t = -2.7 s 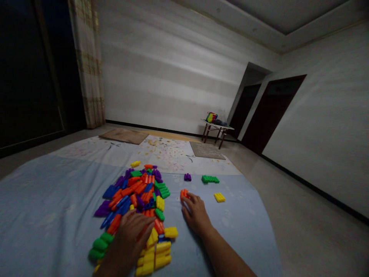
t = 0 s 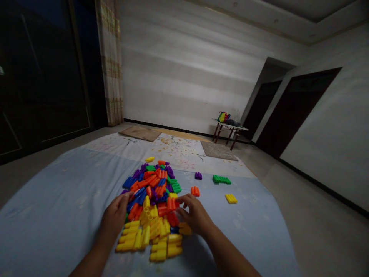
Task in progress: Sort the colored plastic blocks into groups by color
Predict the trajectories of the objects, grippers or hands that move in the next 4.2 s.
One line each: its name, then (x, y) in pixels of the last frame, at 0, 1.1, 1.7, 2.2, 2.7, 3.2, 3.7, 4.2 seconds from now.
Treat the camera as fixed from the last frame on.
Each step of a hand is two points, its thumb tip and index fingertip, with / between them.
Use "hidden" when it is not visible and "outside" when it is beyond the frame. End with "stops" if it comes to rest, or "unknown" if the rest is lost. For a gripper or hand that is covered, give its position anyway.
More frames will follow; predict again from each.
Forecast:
orange three-tube block: (172, 203) (199, 205) stops
yellow two-tube block: (185, 229) (185, 229) (185, 229) (190, 226) (237, 191) (236, 197) stops
left hand: (129, 194)/(133, 195) (133, 196)/(137, 195) (145, 202)/(148, 200) (145, 202)/(147, 200) (142, 202)/(145, 200) (143, 202)/(145, 200) (145, 202)/(147, 200) (146, 202)/(150, 202)
right hand: (179, 211)/(176, 204) (203, 210)/(200, 204) (189, 239)/(183, 225) (193, 234)/(189, 218) (237, 194)/(237, 190) (241, 198)/(239, 196) (242, 197)/(240, 194) (181, 244)/(177, 236)

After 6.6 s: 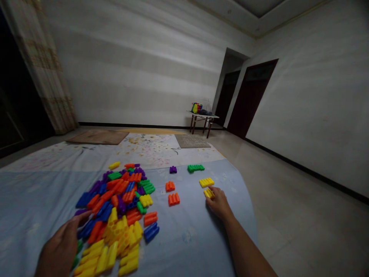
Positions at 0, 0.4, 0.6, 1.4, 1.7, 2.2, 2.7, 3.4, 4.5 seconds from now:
yellow block: hidden hidden hidden (135, 236) (133, 239) (144, 238) (143, 250) (143, 250) hidden
pile of mixed colored blocks: (115, 213) (115, 213) (115, 213) (115, 213) (115, 213) (115, 213) (115, 213) (115, 219) (110, 224)
left hand: (75, 221)/(89, 216) (79, 220)/(93, 216) (80, 220)/(94, 215) (82, 219)/(95, 214) (82, 219)/(95, 215) (81, 220)/(95, 215) (87, 218)/(99, 214) (109, 221)/(110, 208) (109, 219)/(119, 215)
right hand: (209, 197)/(208, 187) (210, 197)/(210, 188) (210, 196)/(210, 188) (164, 229)/(157, 222) (139, 253)/(127, 240) (151, 241)/(141, 235) (151, 227)/(146, 225) unknown

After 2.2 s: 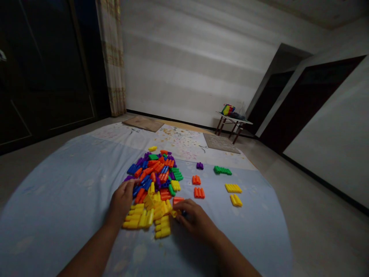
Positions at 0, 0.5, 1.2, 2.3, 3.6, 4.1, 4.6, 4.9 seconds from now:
yellow block: (175, 213) (174, 222) (174, 222) hidden hidden hidden hidden hidden
left hand: (133, 181)/(140, 181) (137, 181)/(142, 181) (150, 189)/(149, 180) (152, 187)/(156, 187) (149, 165)/(141, 161) (150, 172)/(146, 166) unknown
right hand: (180, 218)/(173, 210) (181, 207)/(176, 203) unknown

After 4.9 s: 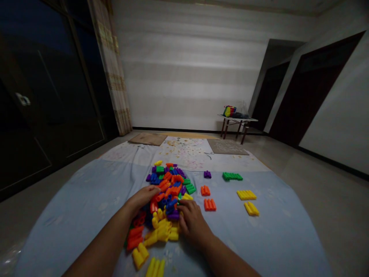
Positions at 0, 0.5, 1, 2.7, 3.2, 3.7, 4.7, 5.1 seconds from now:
blue block: hidden (177, 216) (182, 212) (224, 218) (237, 223) (218, 230) (215, 227) (215, 227)
left hand: (164, 189)/(164, 194) (159, 186)/(161, 183) outside/(160, 221) unknown
right hand: (182, 218)/(176, 210) (185, 229)/(174, 210) (184, 220)/(178, 206) (228, 228)/(221, 212) (239, 237)/(233, 216) (216, 244)/(212, 220) (187, 236)/(179, 221) (192, 235)/(184, 216)

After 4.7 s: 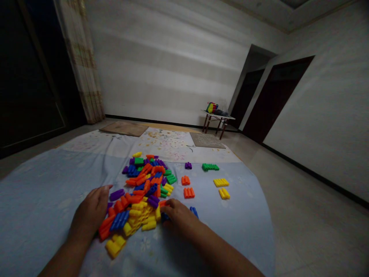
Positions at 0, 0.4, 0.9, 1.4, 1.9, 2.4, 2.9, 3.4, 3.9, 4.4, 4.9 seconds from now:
blue block: (194, 212) (194, 212) (194, 212) (194, 212) (190, 208) stops
blue two-tube block: (165, 216) (170, 214) (206, 208) (202, 210) (199, 209) (199, 207) (201, 209) (196, 225) stops
right hand: (165, 225)/(158, 212) (170, 223)/(163, 207) (205, 207)/(202, 197) (201, 220)/(196, 205) (195, 216)/(193, 205) (193, 216)/(189, 200) (196, 218)/(196, 200) (198, 241)/(196, 218) (198, 234)/(195, 222) (191, 211)/(190, 207) (154, 209)/(153, 205)

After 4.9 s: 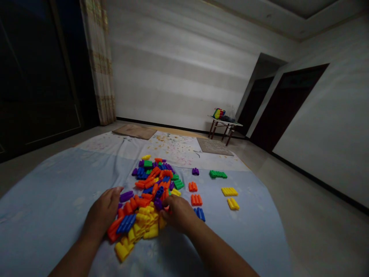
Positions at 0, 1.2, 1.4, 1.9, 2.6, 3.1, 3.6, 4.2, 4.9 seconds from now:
purple block: (159, 205) (205, 191) (203, 185) (187, 170) stops
orange ridged block: hidden hidden hidden hidden hidden (164, 191) (158, 196) (192, 188) (205, 199)
small blue block: hidden hidden hidden hidden hidden (148, 192) (146, 194) (132, 191) (130, 191)
left hand: (119, 191)/(123, 190) (118, 191)/(123, 190) (117, 190)/(122, 190) (118, 192)/(122, 190) (119, 192)/(124, 191) (119, 191)/(125, 190) (146, 199)/(146, 190) (136, 190)/(134, 190) (135, 192)/(131, 185)
right hand: (163, 214)/(162, 209) (207, 193)/(208, 192) (206, 187)/(206, 188) (189, 170)/(191, 170) (174, 185)/(172, 184) (165, 188)/(164, 178) (157, 202)/(150, 194) (198, 188)/(195, 183) (211, 199)/(208, 198)

